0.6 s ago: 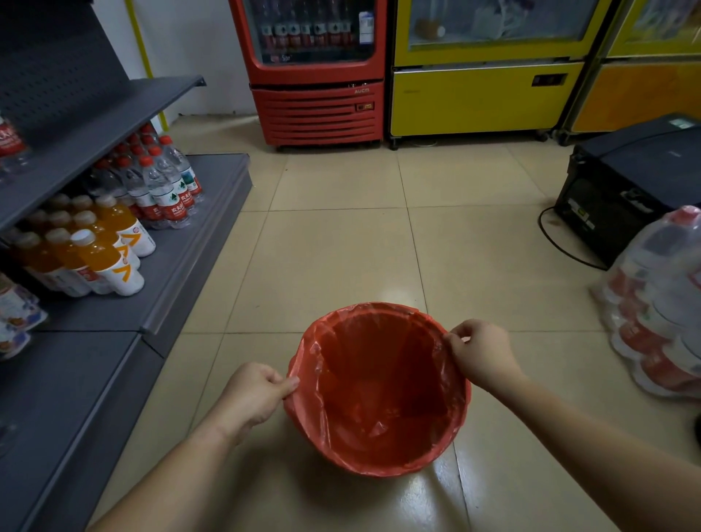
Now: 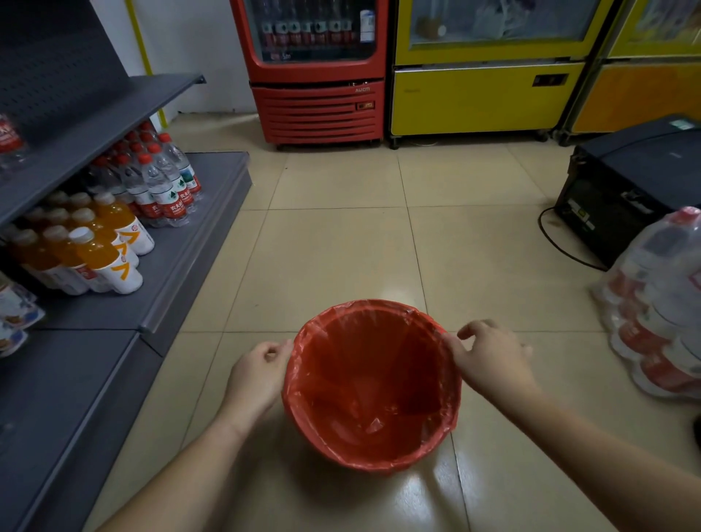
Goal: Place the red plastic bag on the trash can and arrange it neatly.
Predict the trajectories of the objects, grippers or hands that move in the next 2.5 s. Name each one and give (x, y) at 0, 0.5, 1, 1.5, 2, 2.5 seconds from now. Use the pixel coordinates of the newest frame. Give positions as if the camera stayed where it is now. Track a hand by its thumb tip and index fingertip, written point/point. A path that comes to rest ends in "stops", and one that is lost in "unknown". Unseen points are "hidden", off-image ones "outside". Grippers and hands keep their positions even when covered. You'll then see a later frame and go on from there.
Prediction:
left hand: (289, 338)/(288, 347) (293, 355)/(294, 375) (280, 352)/(299, 374) (294, 418)/(295, 429) (284, 419)/(293, 414) (320, 327)/(321, 342)
right hand: (445, 331)/(461, 344) (459, 348)/(470, 373) (459, 351)/(467, 370) (457, 388)/(477, 412) (464, 391)/(463, 398) (429, 320)/(438, 333)

